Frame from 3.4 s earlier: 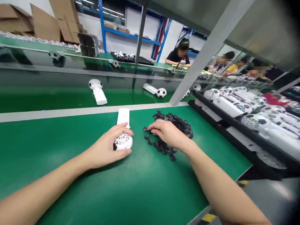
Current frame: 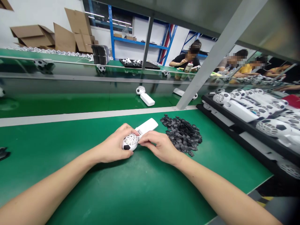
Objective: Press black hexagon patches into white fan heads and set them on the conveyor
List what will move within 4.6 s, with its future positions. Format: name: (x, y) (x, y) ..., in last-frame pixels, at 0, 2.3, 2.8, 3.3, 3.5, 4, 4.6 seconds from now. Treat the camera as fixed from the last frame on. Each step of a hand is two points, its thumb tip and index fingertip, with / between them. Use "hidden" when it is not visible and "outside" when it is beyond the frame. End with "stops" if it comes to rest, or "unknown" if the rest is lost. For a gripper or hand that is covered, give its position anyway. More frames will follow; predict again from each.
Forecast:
white soccer-ball handheld fan: (139, 134) hidden hidden (113, 89) stops

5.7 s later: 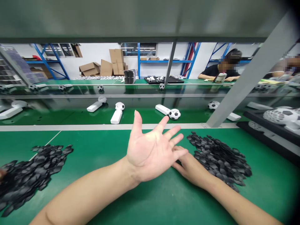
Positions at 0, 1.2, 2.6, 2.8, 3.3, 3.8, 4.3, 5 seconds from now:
white soccer-ball handheld fan: (97, 105) (97, 105) (121, 112) (125, 139) (146, 148) (160, 161) (160, 161) (162, 161)
black hexagon patch: hidden hidden hidden hidden (180, 152) (173, 158) (162, 166) (162, 167)
left hand: (139, 112)/(170, 117) (175, 140)/(190, 149) (116, 117)/(114, 113) (116, 150)/(117, 137) (149, 153)/(145, 133) (164, 167)/(159, 146) (168, 170)/(163, 145) (163, 168)/(164, 147)
right hand: (169, 160)/(166, 156) (179, 198)/(170, 167) (200, 146)/(196, 143) (199, 145)/(196, 144) (186, 154)/(184, 153) (175, 158)/(172, 158) (164, 169)/(165, 171) (165, 168)/(162, 150)

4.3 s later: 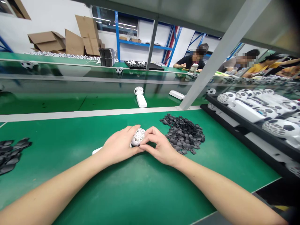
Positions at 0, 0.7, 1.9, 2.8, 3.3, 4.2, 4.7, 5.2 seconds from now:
white soccer-ball handheld fan: (136, 138) (139, 138) (134, 135) (134, 136) (135, 136) (127, 136) (130, 138) (136, 135)
black hexagon patch: (140, 144) (140, 145) (132, 139) (131, 141) (131, 141) hidden hidden hidden
black hexagon patch: hidden hidden (152, 129) (146, 137) (143, 144) (139, 142) (137, 147) (132, 147)
left hand: (145, 147)/(141, 127) (141, 146)/(142, 129) (124, 136)/(140, 128) (141, 154)/(140, 127) (145, 152)/(141, 128) (145, 149)/(141, 131) (144, 157)/(145, 133) (136, 153)/(146, 135)
right hand: (141, 147)/(142, 148) (143, 146)/(140, 131) (155, 130)/(149, 129) (150, 138)/(145, 139) (145, 144)/(144, 144) (141, 140)/(140, 127) (167, 123)/(165, 122) (153, 131)/(151, 131)

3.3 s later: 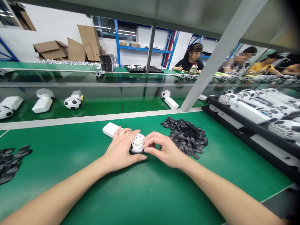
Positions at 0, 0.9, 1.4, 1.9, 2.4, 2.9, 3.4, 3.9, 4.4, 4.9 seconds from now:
white soccer-ball handheld fan: (135, 142) (131, 141) (132, 143) (135, 141) (136, 141) (138, 142) (138, 141) (139, 138) (141, 139) (130, 131)
black hexagon patch: (143, 149) (139, 148) (137, 153) (132, 154) (129, 153) (131, 153) (131, 154) hidden hidden hidden
black hexagon patch: hidden hidden hidden (152, 136) (148, 143) (147, 143) (142, 156) (142, 154) hidden hidden
left hand: (146, 158)/(141, 133) (146, 155)/(142, 136) (145, 164)/(145, 137) (137, 160)/(146, 140) (133, 159)/(147, 142) (134, 160)/(150, 142) (142, 163)/(149, 143) (141, 158)/(147, 147) (143, 159)/(145, 146) (125, 148)/(129, 133)
right hand: (146, 149)/(144, 150) (141, 145)/(141, 132) (168, 126)/(165, 125) (153, 136)/(151, 136) (149, 144)/(148, 146) (151, 148)/(144, 147) (147, 155)/(145, 157) (143, 157)/(148, 155) (161, 122)/(161, 121) (164, 126)/(161, 127)

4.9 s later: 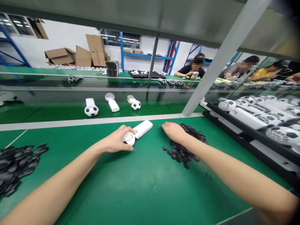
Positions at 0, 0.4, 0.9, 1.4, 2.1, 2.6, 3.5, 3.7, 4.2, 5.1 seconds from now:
white soccer-ball handheld fan: (137, 133) (137, 137) (128, 137) (128, 137) (95, 102) (105, 109) stops
white soccer-ball handheld fan: (112, 103) (112, 103) (112, 103) (112, 103) (112, 103) (152, 98) (134, 153) (140, 151) (139, 150) (140, 147)
black hexagon patch: hidden hidden hidden hidden hidden hidden hidden (168, 138) (156, 141) (144, 152)
left hand: (131, 148)/(134, 135) (126, 148)/(135, 134) (132, 151)/(134, 137) (131, 146)/(133, 137) (93, 110)/(85, 105) (141, 101)/(137, 99) (128, 166)/(130, 139) (144, 153)/(140, 133) (144, 155)/(144, 133) (146, 154)/(145, 136)
right hand: (167, 129)/(164, 131) (157, 127)/(154, 125) (133, 143)/(128, 140) (130, 143)/(132, 139) (178, 138)/(176, 134) (175, 146)/(174, 143) (174, 138)/(171, 140) (172, 138)/(166, 139) (158, 141)/(155, 141) (146, 152)/(146, 136)

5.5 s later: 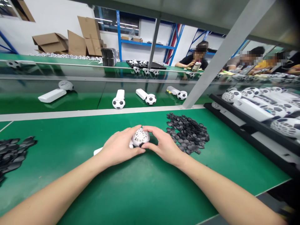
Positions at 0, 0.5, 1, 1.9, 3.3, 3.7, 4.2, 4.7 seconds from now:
white soccer-ball handheld fan: (138, 139) (137, 139) (132, 139) (136, 140) (139, 137) (142, 134) stops
black hexagon patch: (142, 145) (141, 145) (130, 146) (133, 145) hidden hidden hidden hidden
black hexagon patch: hidden hidden (160, 142) (152, 140) (135, 149) stops
black hexagon patch: hidden hidden hidden hidden hidden (156, 138) (146, 150) (145, 149)
left hand: (144, 148)/(142, 126) (146, 145)/(143, 128) (126, 141)/(140, 129) (144, 152)/(145, 131) (140, 158)/(151, 140) (143, 155)/(149, 137) (146, 156)/(148, 135) (145, 151)/(147, 134)
right hand: (143, 145)/(141, 131) (141, 146)/(141, 131) (161, 144)/(163, 141) (153, 141)/(149, 140) (167, 142)/(166, 142) (156, 141)/(151, 138) (150, 149)/(146, 153) (147, 142)/(150, 140)

